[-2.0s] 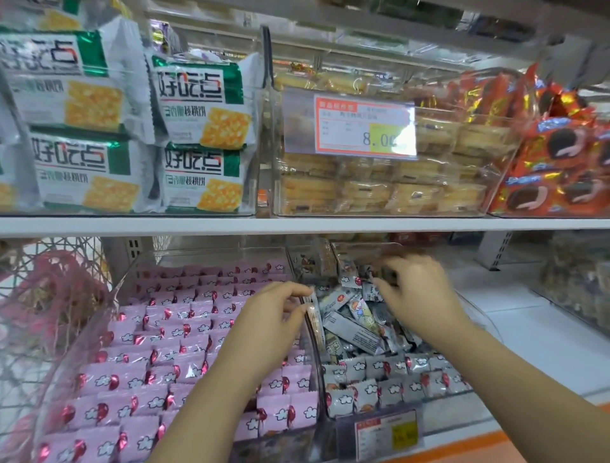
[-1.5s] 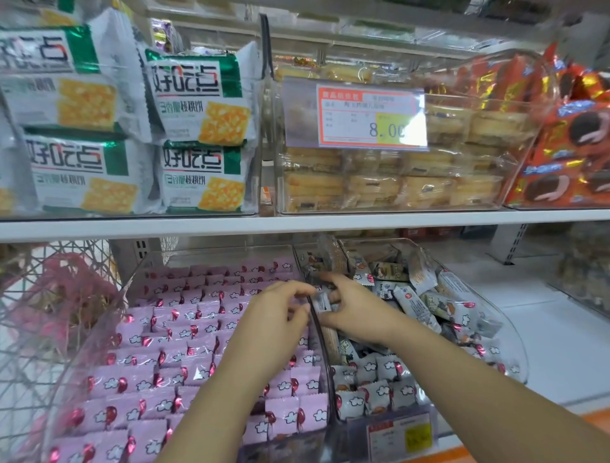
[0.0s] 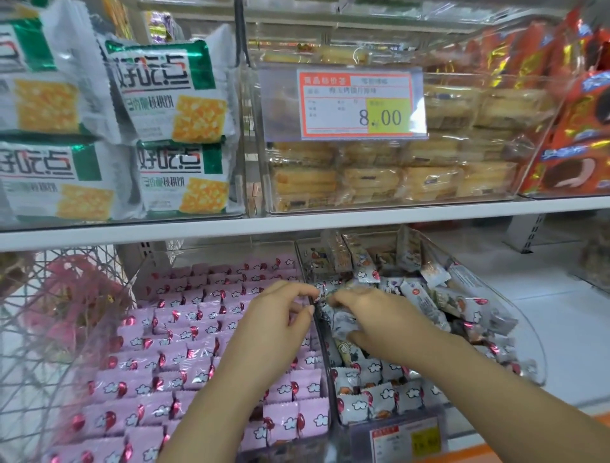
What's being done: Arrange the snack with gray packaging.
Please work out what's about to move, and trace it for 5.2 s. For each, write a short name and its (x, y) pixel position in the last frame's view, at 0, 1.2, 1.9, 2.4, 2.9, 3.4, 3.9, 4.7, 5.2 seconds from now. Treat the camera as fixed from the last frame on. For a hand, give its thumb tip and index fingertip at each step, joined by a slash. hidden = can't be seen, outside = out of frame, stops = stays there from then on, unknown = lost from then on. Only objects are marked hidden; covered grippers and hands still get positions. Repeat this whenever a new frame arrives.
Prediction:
gray snack packet: hidden hidden (342, 333) (385, 292) (473, 281) (465, 269) stops
gray snack packet: hidden hidden hidden hidden hidden hidden (354, 350) (448, 276) (446, 295)
left hand: (311, 301)/(327, 289) (310, 304)/(328, 292) (314, 303)/(333, 296) (310, 303)/(328, 293) (311, 304)/(329, 294) (313, 312)/(334, 303) stops
right hand: (343, 324)/(323, 291) (341, 315)/(342, 298) (329, 336)/(335, 307) (387, 301)/(388, 280) (453, 280)/(465, 265) (334, 324)/(330, 303) (327, 347)/(312, 326) (454, 286)/(448, 268) (434, 310)/(426, 282)

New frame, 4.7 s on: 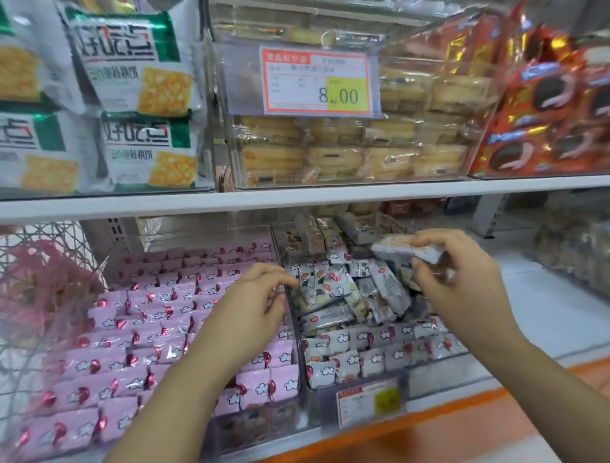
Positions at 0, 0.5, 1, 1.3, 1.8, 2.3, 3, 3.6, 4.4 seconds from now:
gray snack packet: (408, 250) (408, 269) stops
gray snack packet: (326, 317) (326, 317) (311, 300) (325, 280) (310, 239) (265, 249) (275, 259) stops
left hand: (283, 291)/(305, 280) (282, 290)/(305, 277) (282, 290)/(306, 279) (292, 284)/(310, 269) (305, 262)/(308, 234) (268, 272)/(272, 246) (273, 281)/(278, 255) stops
right hand: (415, 261)/(409, 243) (398, 284)/(391, 259) (342, 296)/(330, 293) (331, 282)/(316, 267) (329, 275)/(327, 234) (317, 369)/(296, 320) (314, 376)/(293, 328) (315, 340)/(301, 327) (332, 316)/(318, 320)

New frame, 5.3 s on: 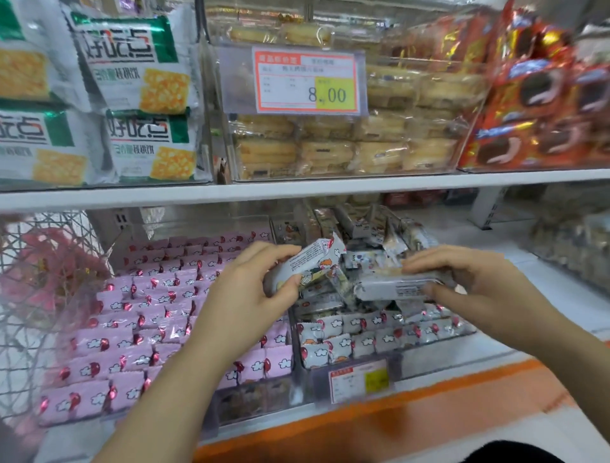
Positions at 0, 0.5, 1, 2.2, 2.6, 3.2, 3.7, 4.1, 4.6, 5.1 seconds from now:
gray snack packet: (305, 264) (311, 267) (312, 266) (276, 256) (281, 260) (282, 262) (280, 257) (294, 254) (325, 259) (323, 249)
gray snack packet: (400, 285) (418, 314) (437, 305) hidden hidden hidden (419, 297) stops
gray snack packet: hidden hidden hidden hidden hidden hidden hidden (319, 283) (356, 284) (351, 255)
left hand: (297, 276)/(306, 248) (303, 278)/(312, 250) (305, 278)/(314, 252) (266, 266)/(272, 239) (270, 268)/(278, 243) (271, 271)/(280, 245) (273, 265)/(277, 237) (289, 266)/(288, 232) (315, 270)/(323, 247) (322, 262)/(322, 217)
right hand: (420, 288)/(401, 280) (449, 323)/(416, 313) (443, 327)/(432, 299) (308, 347)/(292, 303) (304, 343)/(295, 297) (306, 298)/(291, 277) (312, 326)/(295, 302) (320, 270)/(315, 262) (355, 271)/(363, 220) (340, 248)/(347, 226)

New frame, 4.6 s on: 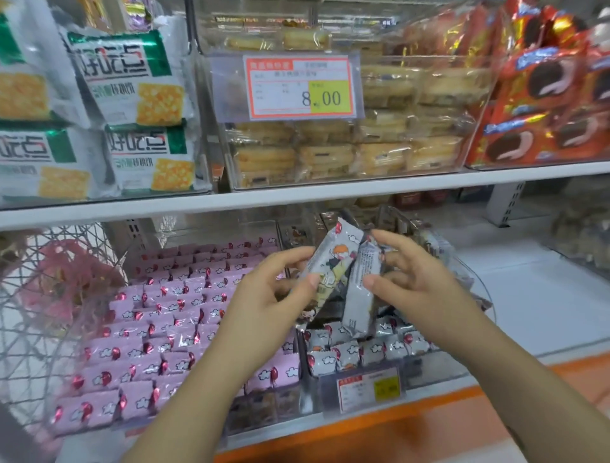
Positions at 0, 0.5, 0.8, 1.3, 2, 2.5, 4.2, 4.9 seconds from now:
gray snack packet: (329, 263) (330, 251) (324, 286) (312, 313) stops
gray snack packet: (361, 288) (356, 259) (356, 258) (323, 280) (310, 304) (315, 301) (310, 299) (311, 296)
left hand: (319, 275)/(326, 251) (326, 267)/(324, 221) (329, 290)/(326, 264) (322, 305)/(319, 300) (298, 280)/(314, 278) (294, 285)/(318, 292) (293, 284)/(320, 293) (290, 283)/(319, 283)
right hand: (360, 275)/(367, 223) (344, 252)/(351, 229) (343, 259)/(341, 232) (312, 282)/(308, 262) (316, 302)/(304, 296) (335, 313)/(323, 303) (322, 349)/(338, 333) (323, 296)/(327, 276)

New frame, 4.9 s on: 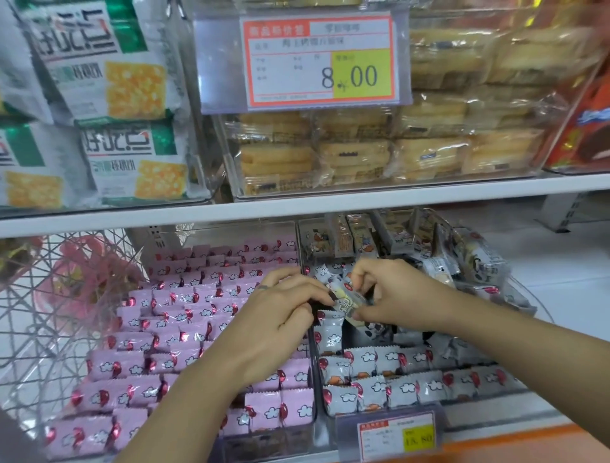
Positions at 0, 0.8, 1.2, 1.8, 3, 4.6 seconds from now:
gray snack packet: (347, 302) (327, 277) (324, 296) (331, 310) hidden hidden
left hand: (305, 303)/(340, 302) (290, 294)/(325, 282) (293, 286)/(323, 276) (326, 293)/(341, 290) (320, 300)/(342, 301) (308, 282)/(332, 285)
right hand: (345, 315)/(350, 291) (331, 294)/(319, 264) (328, 311)/(318, 283) (333, 320)/(350, 313) (356, 247)/(337, 244) (350, 369)/(367, 352)

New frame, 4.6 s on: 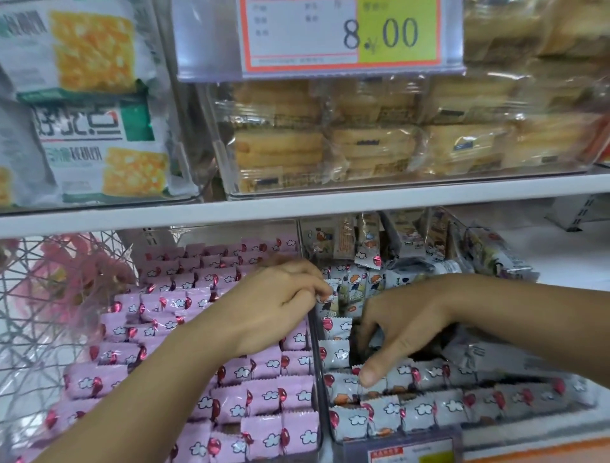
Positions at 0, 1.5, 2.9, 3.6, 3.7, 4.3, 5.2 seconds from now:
gray snack packet: hidden hidden (373, 305) (388, 287) (399, 281) (378, 273) (325, 280)
left hand: (312, 289)/(337, 291) (310, 291)/(336, 285) (328, 301)/(333, 317) (325, 315)/(345, 322) (325, 315)/(343, 322) (324, 316)/(343, 322) (303, 300)/(326, 261)
right hand: (359, 386)/(375, 363) (362, 398)/(364, 361) (356, 321)/(347, 300) (382, 289)/(388, 282) (397, 284)/(410, 276) (369, 275)/(386, 272) (320, 290)/(334, 297)

